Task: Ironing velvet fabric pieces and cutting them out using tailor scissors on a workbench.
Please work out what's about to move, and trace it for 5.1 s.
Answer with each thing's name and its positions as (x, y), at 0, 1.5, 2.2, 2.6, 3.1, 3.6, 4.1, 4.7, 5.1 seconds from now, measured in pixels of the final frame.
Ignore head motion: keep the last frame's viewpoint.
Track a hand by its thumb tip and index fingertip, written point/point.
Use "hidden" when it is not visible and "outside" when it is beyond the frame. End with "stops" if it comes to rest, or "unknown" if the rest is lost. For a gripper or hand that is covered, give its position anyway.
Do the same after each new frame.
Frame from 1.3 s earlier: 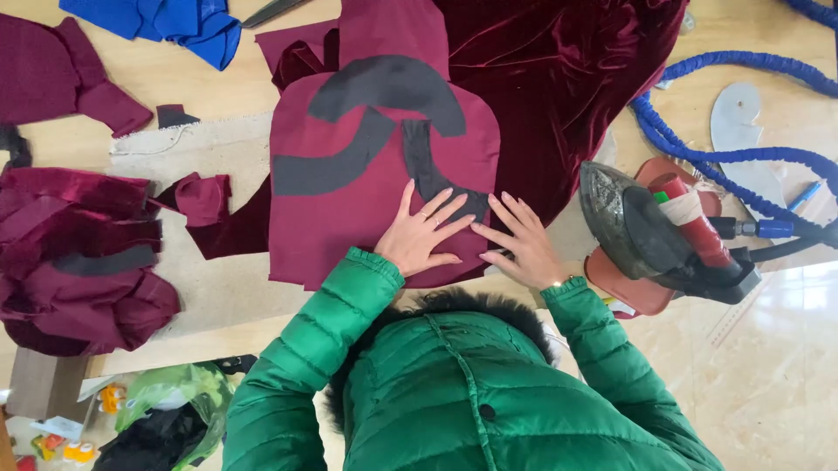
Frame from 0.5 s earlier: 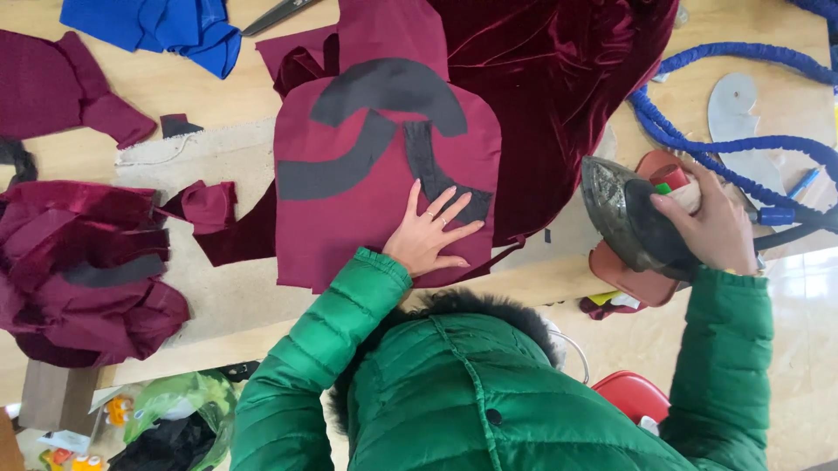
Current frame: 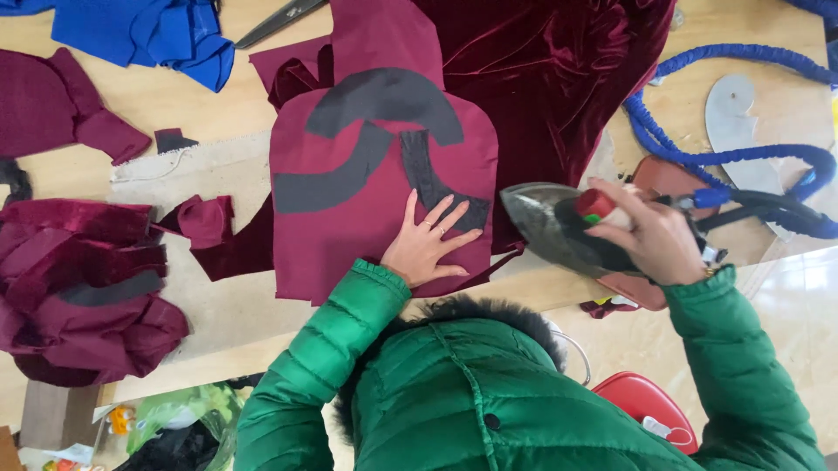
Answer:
steam iron with red handle: (592, 230) (571, 222) (548, 224) (563, 233) (568, 236) (519, 210) (513, 206) (523, 215) (509, 208)
left hand: (467, 274)/(481, 232) (461, 266)/(461, 211) (462, 265)/(462, 211) (461, 263)/(461, 210) (448, 247)/(435, 194) (446, 246)/(432, 191) (444, 233)/(429, 186) (425, 210)/(424, 181) (417, 202)/(414, 172)
right hand: (591, 232)/(594, 181) (560, 234)/(559, 200) (539, 235)/(538, 201) (555, 246)/(553, 214) (564, 248)/(562, 210) (508, 226)/(503, 191) (499, 222)/(495, 189) (513, 233)/(505, 200) (497, 225)/(490, 192)

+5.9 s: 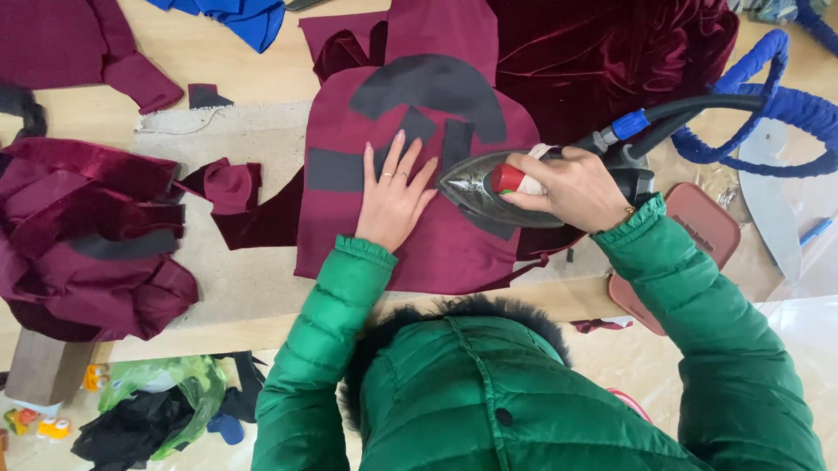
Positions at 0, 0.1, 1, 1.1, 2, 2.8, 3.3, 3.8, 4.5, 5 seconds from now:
steam iron with red handle: (524, 187) (526, 183) (544, 212) (540, 204) (519, 153) (526, 156) (542, 218) (520, 165) (467, 144) (509, 211)
left hand: (437, 188)/(437, 159) (438, 196)/(438, 170) (440, 217)/(442, 191) (440, 223)/(441, 195) (469, 244)/(469, 211) (462, 257)/(464, 232) (460, 264)/(466, 255) (420, 271)/(423, 251) (408, 277)/(409, 261) (404, 276)/(405, 260)
right hand: (505, 196)/(509, 161) (504, 193)/(507, 158) (525, 229)/(529, 192) (520, 219)/(525, 181) (502, 157)/(508, 121) (510, 160)/(516, 122) (524, 234)/(527, 196) (497, 165)/(514, 136) (443, 134)/(469, 108) (493, 214)/(514, 190)

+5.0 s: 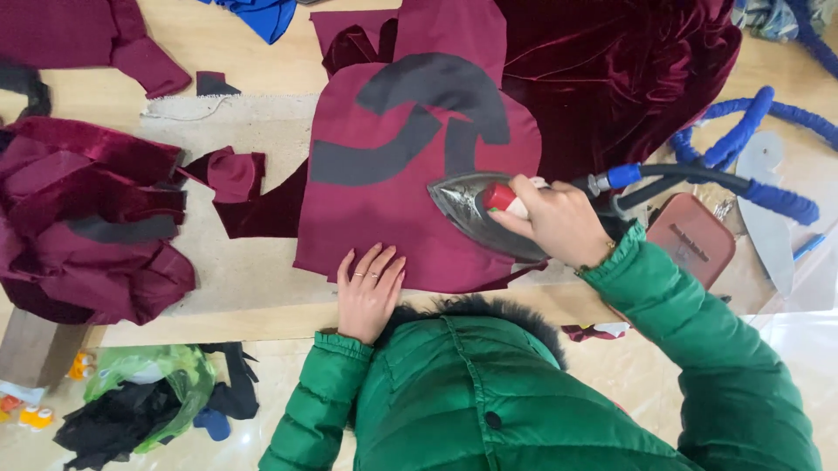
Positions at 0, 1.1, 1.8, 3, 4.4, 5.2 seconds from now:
steam iron with red handle: (511, 213) (449, 132) (496, 213) (462, 132) (482, 200) (485, 208)
left hand: (403, 274)/(405, 258) (353, 253)/(325, 221) (346, 265)/(320, 232) (326, 268)/(303, 233) stops
right hand: (495, 216)/(516, 192) (425, 114)/(455, 84) (480, 193)/(515, 184) (443, 119)/(481, 108) (468, 196)/(499, 172) (466, 206)/(502, 187)

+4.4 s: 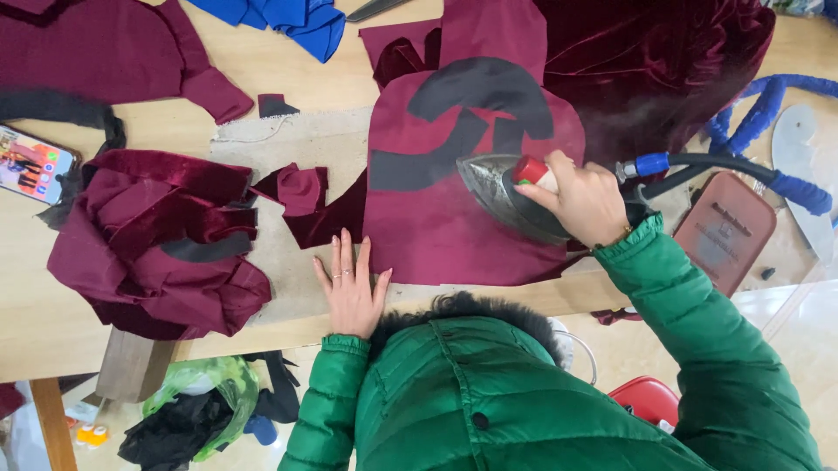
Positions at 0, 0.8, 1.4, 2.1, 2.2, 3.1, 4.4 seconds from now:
steam iron with red handle: (537, 194) (555, 227) (485, 245) (354, 243) (354, 242) (389, 258) (553, 181)
left hand: (391, 270)/(368, 237) (390, 267)/(368, 237) (385, 274)/(370, 238) (384, 279)/(379, 251) (384, 280)/(379, 251) (393, 274)/(379, 250) (436, 274)/(420, 232)
right hand: (524, 191)/(552, 166) (522, 200)/(554, 179) (471, 193)/(494, 160) (402, 177)/(425, 148) (403, 179)/(423, 145) (418, 200)/(435, 170) (506, 152)/(538, 111)

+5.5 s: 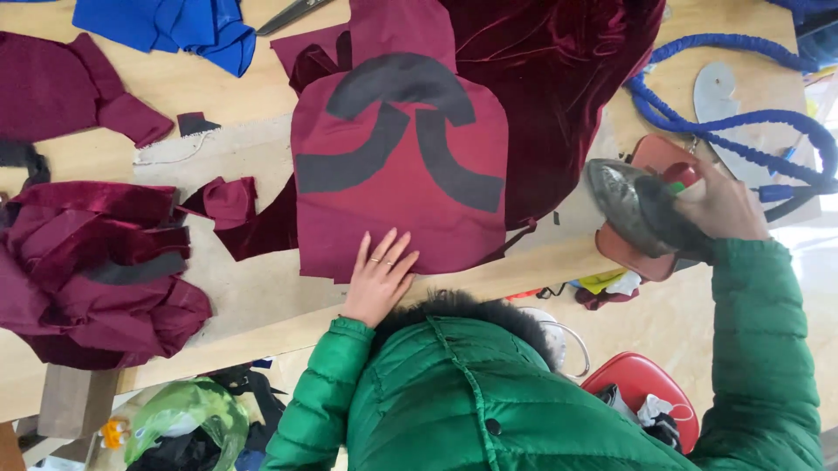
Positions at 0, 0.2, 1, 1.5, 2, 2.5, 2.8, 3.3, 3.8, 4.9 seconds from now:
steam iron with red handle: (655, 207) (660, 202) (630, 219) stops
burgundy fabric panel with black curved strips: (401, 150) (401, 150) (402, 153) (404, 149) (392, 98) (353, 109) (324, 117) (267, 132) (266, 211) (163, 305)
large dark red velvet fabric: (557, 85) (557, 85) (557, 85) (554, 85) (508, 118) (447, 114) (446, 102) (474, 81) (474, 81) hidden
left hand: (412, 271)/(417, 254) (419, 268)/(420, 256) (417, 258)/(414, 245) (358, 252)/(366, 238) (331, 162)/(340, 151) outside outside (118, 138)/(91, 121) (145, 222)/(122, 209) (228, 243)/(212, 223)
right hand: (677, 197)/(683, 168) (679, 192)/(691, 167) (446, 243)/(425, 228) (465, 255)/(446, 241) (489, 130)/(491, 131) outside unknown

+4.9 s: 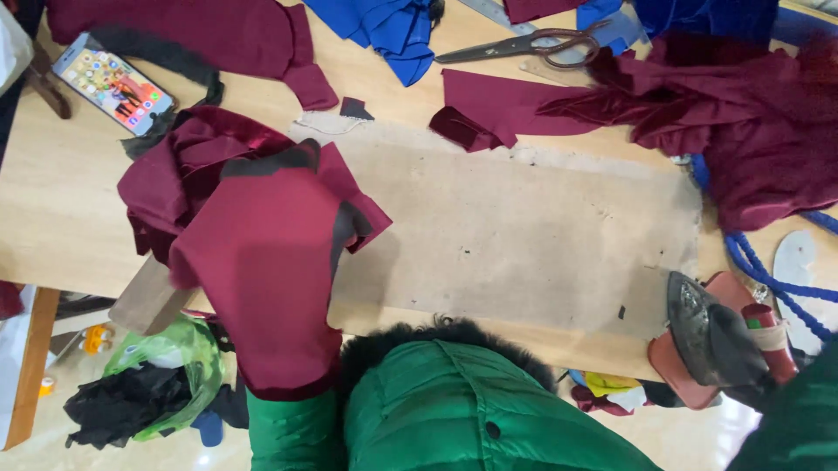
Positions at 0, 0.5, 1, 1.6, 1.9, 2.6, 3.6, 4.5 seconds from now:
burgundy fabric panel with black curved strips: (268, 255) (314, 245) (499, 122) (449, 192) (438, 216) (494, 177) (438, 245) (450, 240)
left hand: (366, 228)/(361, 207) (361, 206)/(355, 206) (342, 199)/(384, 205) (328, 213)/(390, 223) (333, 225)/(371, 238) (402, 143)/(388, 124) (359, 317)/(361, 318) (436, 127)/(427, 124)

